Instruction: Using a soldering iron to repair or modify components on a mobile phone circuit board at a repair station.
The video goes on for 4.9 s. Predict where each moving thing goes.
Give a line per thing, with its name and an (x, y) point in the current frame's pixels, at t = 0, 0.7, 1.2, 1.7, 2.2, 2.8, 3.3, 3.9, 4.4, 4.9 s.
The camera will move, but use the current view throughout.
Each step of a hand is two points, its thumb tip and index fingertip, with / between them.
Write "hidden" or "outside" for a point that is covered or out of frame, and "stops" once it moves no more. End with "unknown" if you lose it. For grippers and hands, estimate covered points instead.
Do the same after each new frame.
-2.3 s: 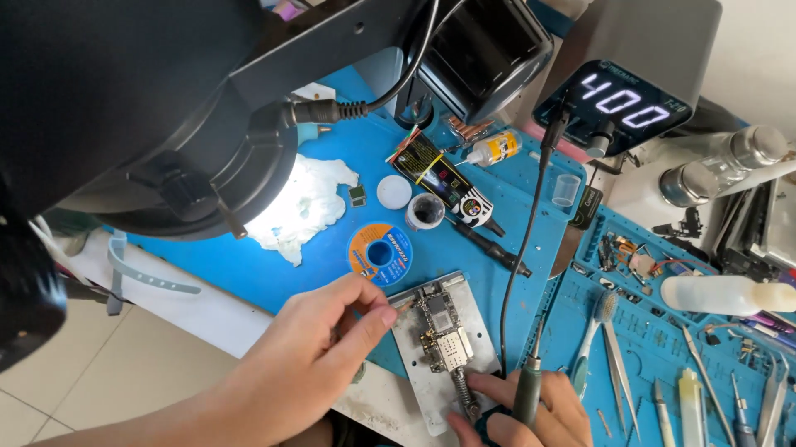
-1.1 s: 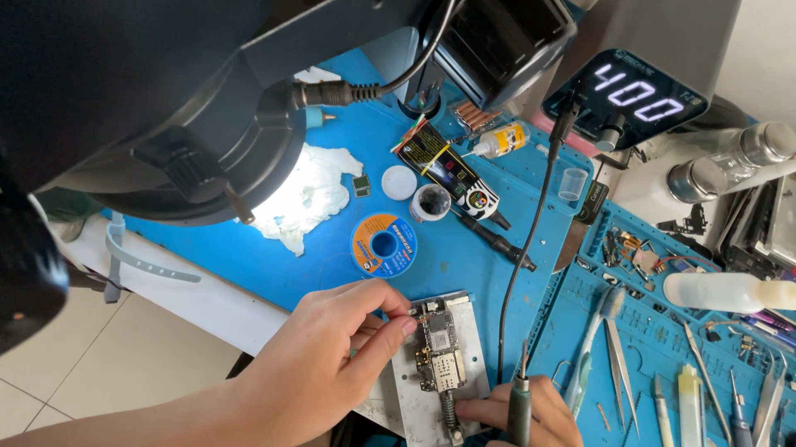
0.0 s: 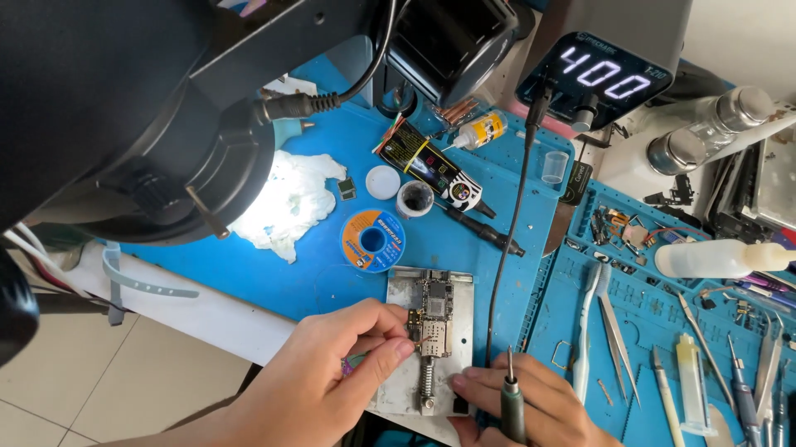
green-grip soldering iron: (512, 410) (495, 420) (529, 373) (557, 352) (523, 353) (538, 361) (535, 391) (527, 381) stops
thin copper wick strand: (419, 341) hidden hidden hidden hidden hidden (422, 365) (433, 355) stops
left hand: (409, 346)/(406, 353) (422, 334)/(412, 344) (422, 337)/(419, 348) (421, 332)/(432, 343) (412, 330)/(415, 348) (401, 343)/(398, 357) (414, 370)/(406, 381) (427, 368)/(416, 378) stops
right hand: (479, 416)/(457, 383) (425, 419)/(436, 412) (468, 381)/(497, 407) (498, 357)/(518, 380) (466, 379)/(499, 398) (531, 428)/(517, 385) (522, 400)/(535, 383) (515, 392)/(528, 390) stops

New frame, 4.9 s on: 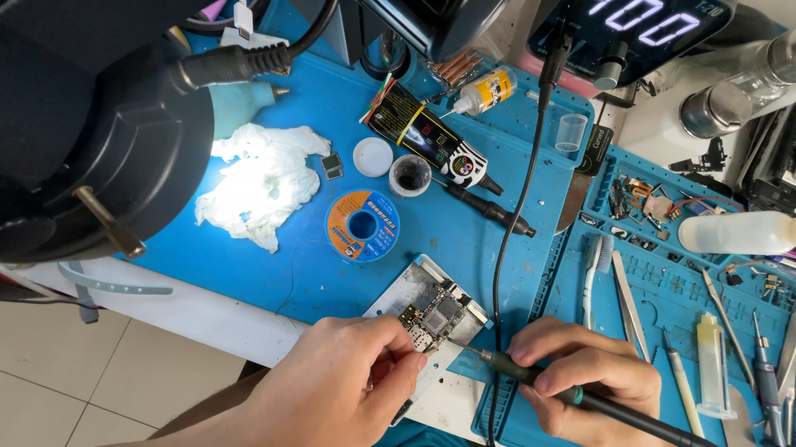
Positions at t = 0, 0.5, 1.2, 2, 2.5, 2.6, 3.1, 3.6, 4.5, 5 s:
green-grip soldering iron: (537, 379) (538, 377) (539, 377) (541, 375) (542, 375) (542, 374) (544, 371) (546, 369) (549, 362) (549, 362)
right hand: (524, 388)/(539, 388) (525, 387)/(542, 385) (526, 386)/(541, 385) (530, 387)/(544, 382) (530, 385)/(544, 383) (530, 384)/(545, 382) (534, 383)/(548, 379) (534, 382)/(550, 379) (538, 377)/(555, 375) (538, 377)/(557, 375)

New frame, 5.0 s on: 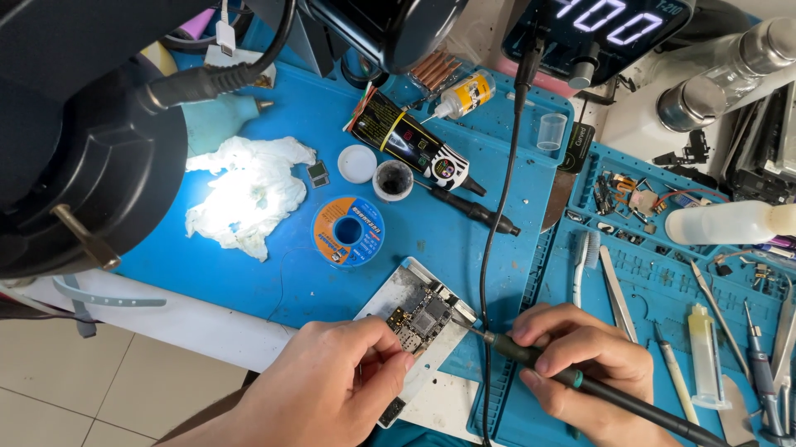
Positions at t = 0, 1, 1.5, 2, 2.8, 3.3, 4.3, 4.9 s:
green-grip soldering iron: (535, 359) (535, 358) (534, 365) (502, 391) (469, 393) (500, 402) (550, 386) (511, 353)
left hand: (414, 363)/(404, 373) (413, 363)/(402, 378) (414, 363)/(404, 373) (417, 364)/(403, 377) (414, 361)/(396, 376) (413, 360)/(401, 375) (410, 357)/(409, 278) (411, 359)/(406, 265)
right hand: (526, 374)/(542, 371) (526, 373)/(542, 368) (519, 376)/(537, 377) (489, 394)/(495, 405) (447, 404)/(455, 404) (485, 419)/(499, 421) (525, 385)/(555, 387) (497, 371)/(511, 364)

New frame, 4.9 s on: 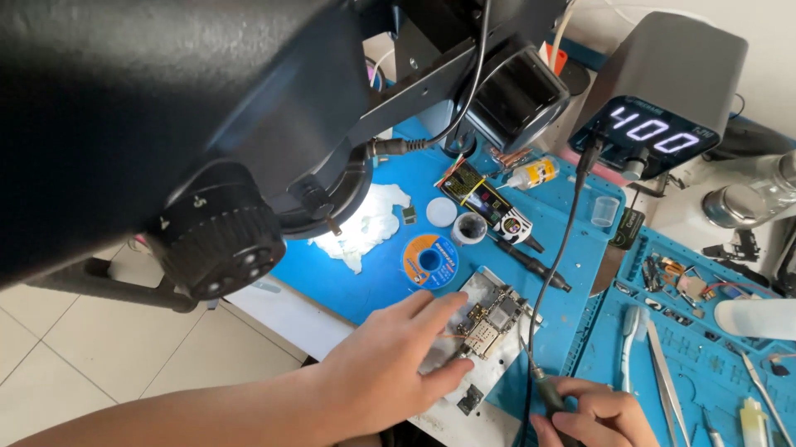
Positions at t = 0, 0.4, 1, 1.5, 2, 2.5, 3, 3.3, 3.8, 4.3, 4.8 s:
green-grip soldering iron: (552, 400) (552, 401) (551, 399) (561, 402) (546, 410) (557, 402) (571, 385) (592, 383) (610, 397) (614, 388) (611, 386)
purple and green desoldering wick spool: hidden (379, 366) (388, 361) (358, 316) (446, 335) (425, 342) (358, 280) (378, 268) stops
thin copper wick strand: hidden (407, 361) (407, 361) (407, 361) (407, 361) (407, 361) (407, 361) (407, 361) (452, 372) (493, 382) (486, 375)
left hand: (470, 369)/(473, 295) (410, 351)/(437, 309) (382, 380)/(380, 361) (358, 332)/(362, 310) (458, 357)/(444, 332) (440, 356)/(423, 340) (356, 298)/(343, 265) (376, 289)/(378, 263) (528, 400)/(541, 389) (474, 394)/(479, 383) (451, 387)/(458, 374)
right hand: (537, 416)/(551, 408) (522, 441)/(512, 407) (521, 432)/(512, 407) (529, 436)/(518, 407) (473, 430)/(491, 430) (491, 403)/(511, 428) (537, 403)/(528, 422) (552, 397)/(549, 413) (558, 394)/(570, 427) (569, 389)/(590, 410) (571, 390)/(591, 411)

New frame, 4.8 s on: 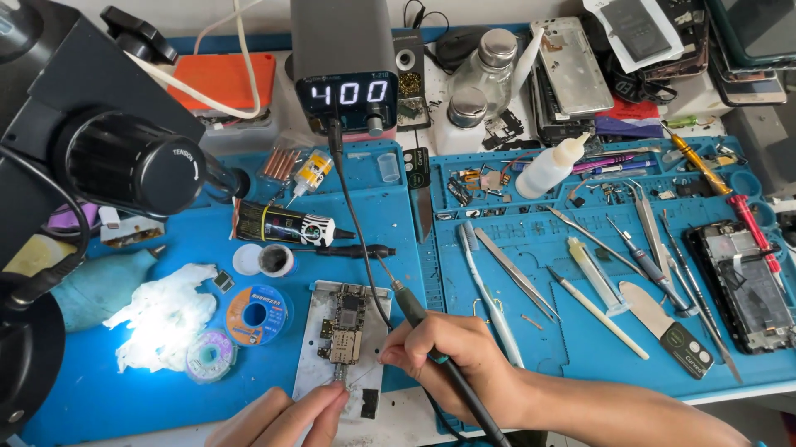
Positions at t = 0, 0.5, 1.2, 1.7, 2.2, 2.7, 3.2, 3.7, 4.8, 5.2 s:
green-grip soldering iron: (423, 328) (411, 349) (422, 314) (419, 338) (412, 350) (398, 361) (398, 361) (399, 364) (403, 381) (393, 374)
thin copper wick strand: (361, 375) (356, 388) (320, 380) (317, 334) (321, 330) stops
left hand: (342, 406)/(338, 392) (367, 409)/(346, 382) (335, 383)/(328, 380) (330, 353)/(318, 367) (334, 355)/(326, 366) (335, 345)/(329, 355) (337, 344)/(331, 354) (333, 342)/(328, 355) stops
right hand: (395, 354)/(415, 362) (392, 381)/(404, 391) (402, 345)/(400, 340) (411, 347)/(408, 342) (408, 369)/(409, 365) (400, 393)/(385, 385) (396, 390)/(389, 385) (398, 402)/(390, 393) (405, 410)/(408, 380) (387, 402)/(384, 399)

